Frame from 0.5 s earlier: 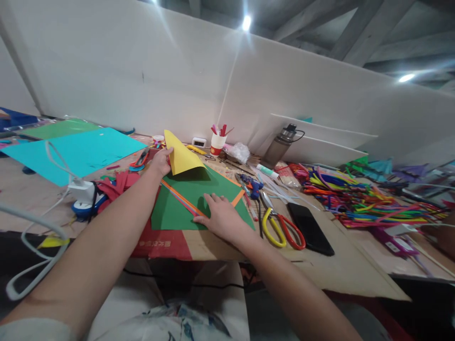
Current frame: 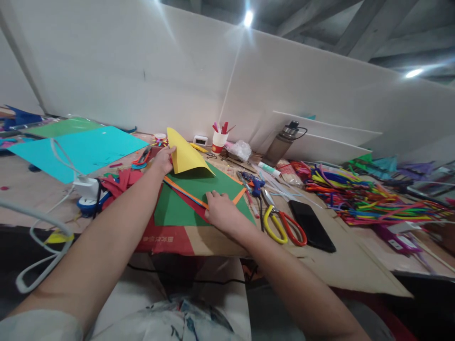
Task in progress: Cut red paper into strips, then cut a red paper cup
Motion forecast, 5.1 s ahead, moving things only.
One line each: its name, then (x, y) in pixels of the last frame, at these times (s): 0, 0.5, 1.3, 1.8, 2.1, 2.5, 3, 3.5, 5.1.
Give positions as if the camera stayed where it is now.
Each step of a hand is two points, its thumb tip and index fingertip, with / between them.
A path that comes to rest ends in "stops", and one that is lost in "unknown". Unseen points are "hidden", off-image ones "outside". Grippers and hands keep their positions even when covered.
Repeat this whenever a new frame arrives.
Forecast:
yellow paper sheet: (187, 156) (187, 153) (186, 155) (167, 135) (165, 127) (146, 113) (151, 122) (184, 158) (194, 176)
stack of green, orange and red paper sheets: (207, 188) (207, 190) (209, 184) (205, 164) (212, 161) (212, 164) (196, 185) (199, 196) (204, 191)
left hand: (177, 148)/(178, 142) (182, 145)/(183, 140) (178, 146)/(181, 141) (156, 132)/(163, 127) (147, 131)/(153, 123) (130, 125)/(135, 113) (140, 123)/(147, 114) (177, 149)/(180, 145) (178, 172)/(180, 166)
right hand: (208, 210)/(209, 200) (195, 213)/(206, 198) (215, 201)/(209, 195) (235, 179)/(229, 176) (239, 170)/(236, 168) (237, 176)/(228, 169) (229, 203)/(221, 201) (212, 220)/(211, 203) (222, 209)/(215, 207)

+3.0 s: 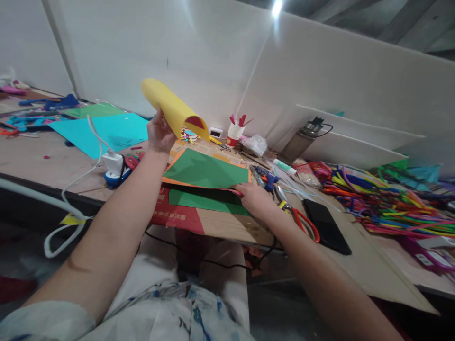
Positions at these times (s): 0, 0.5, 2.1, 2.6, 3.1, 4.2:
yellow paper sheet: (171, 105) (198, 145) (207, 164) (210, 170) (217, 152) (209, 175)
stack of green, orange and red paper sheets: (208, 171) (211, 182) (216, 178) (212, 184) (207, 180) (211, 187)
left hand: (161, 105)/(168, 97) (192, 136)/(196, 131) (191, 158)/(194, 152) (193, 164)/(194, 158) (197, 147)/(200, 142) (198, 162)/(189, 158)
right hand: (239, 192)/(232, 190) (222, 205)/(221, 190) (232, 197)/(225, 195) (228, 202)/(222, 194) (223, 179)/(227, 173) (230, 177)/(233, 180)

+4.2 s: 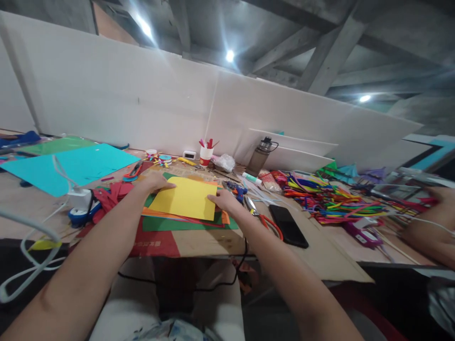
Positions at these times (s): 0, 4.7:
yellow paper sheet: (186, 198) (176, 210)
left hand: (175, 187)/(165, 184) (173, 167)/(174, 164)
right hand: (205, 197)/(209, 200) (217, 169)/(218, 166)

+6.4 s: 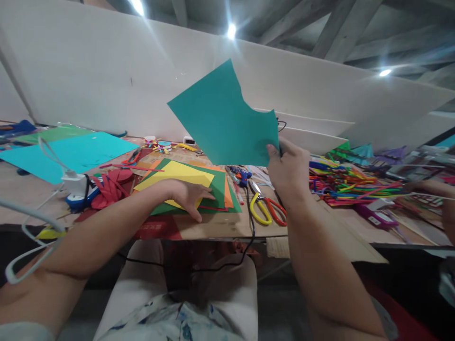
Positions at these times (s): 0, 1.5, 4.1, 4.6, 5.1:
yellow paper sheet: (179, 180) (179, 180) hidden hidden (173, 167)
stack of green, orange and red paper sheets: (203, 189) (203, 191) hidden (200, 151) (203, 175)
dark green paper sheet: (172, 208) (172, 208) hidden (192, 167) (191, 193)
turquoise sheet with curved cutout: (223, 118) (190, 141) (225, 196) (201, 214) (189, 205)
left hand: (201, 221)/(215, 198) (205, 209)/(208, 200) unknown
right hand: (270, 143)/(262, 146) (239, 156)/(230, 153) (312, 211)/(292, 188) (240, 221)/(225, 215) (219, 202)/(206, 198)

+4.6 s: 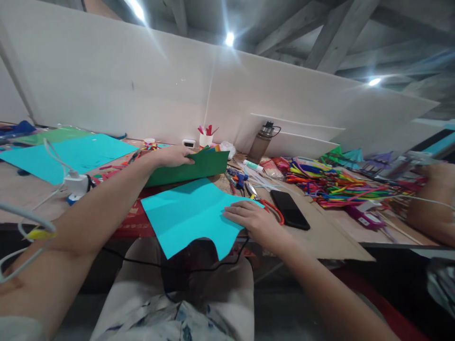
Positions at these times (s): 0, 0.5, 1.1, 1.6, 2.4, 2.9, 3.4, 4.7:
yellow paper sheet: hidden (173, 168) (183, 192) (181, 189) stops
stack of green, orange and red paper sheets: (199, 153) (201, 176) (204, 186) (205, 179) stops
dark green paper sheet: (191, 169) (190, 194) (166, 212) stops
turquoise sheet with curved cutout: (199, 214) (188, 206) (195, 221) stops
left hand: (195, 162)/(199, 160) (204, 182)/(205, 185) (195, 178)/(197, 171) (192, 184)/(194, 176) (192, 184)/(190, 177) (179, 178)/(178, 171) (186, 170)/(179, 174) (180, 171)/(183, 172)
right hand: (237, 221)/(222, 215) (216, 203)/(204, 199) (219, 186)/(214, 181) (221, 200)/(221, 181) (213, 170)/(212, 161) (175, 191)/(181, 180) (176, 193)/(177, 178) (199, 143)/(209, 136)

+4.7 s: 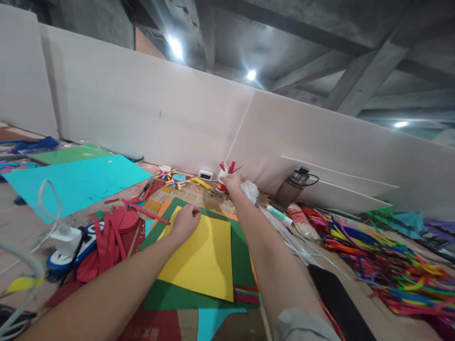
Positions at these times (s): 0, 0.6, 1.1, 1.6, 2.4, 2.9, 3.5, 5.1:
paper cup holding red strips: (224, 180) (226, 176) (212, 188) (207, 194) (231, 174) (228, 177) (224, 179) (232, 184)
short red paper cup: hidden hidden (205, 202) (200, 205) (201, 208) (201, 207) (201, 205) (195, 197)
left hand: (197, 213)/(199, 215) (198, 214)/(200, 215) (213, 209)/(199, 189) (212, 213)/(201, 199) (211, 214)/(202, 201) (210, 215)/(202, 200) (210, 212)/(200, 197) (203, 209)/(193, 189)
right hand: (221, 178)/(232, 170) (226, 174)/(235, 167) (214, 190)/(218, 175) (208, 199)/(213, 184) (230, 173)/(237, 166) unknown

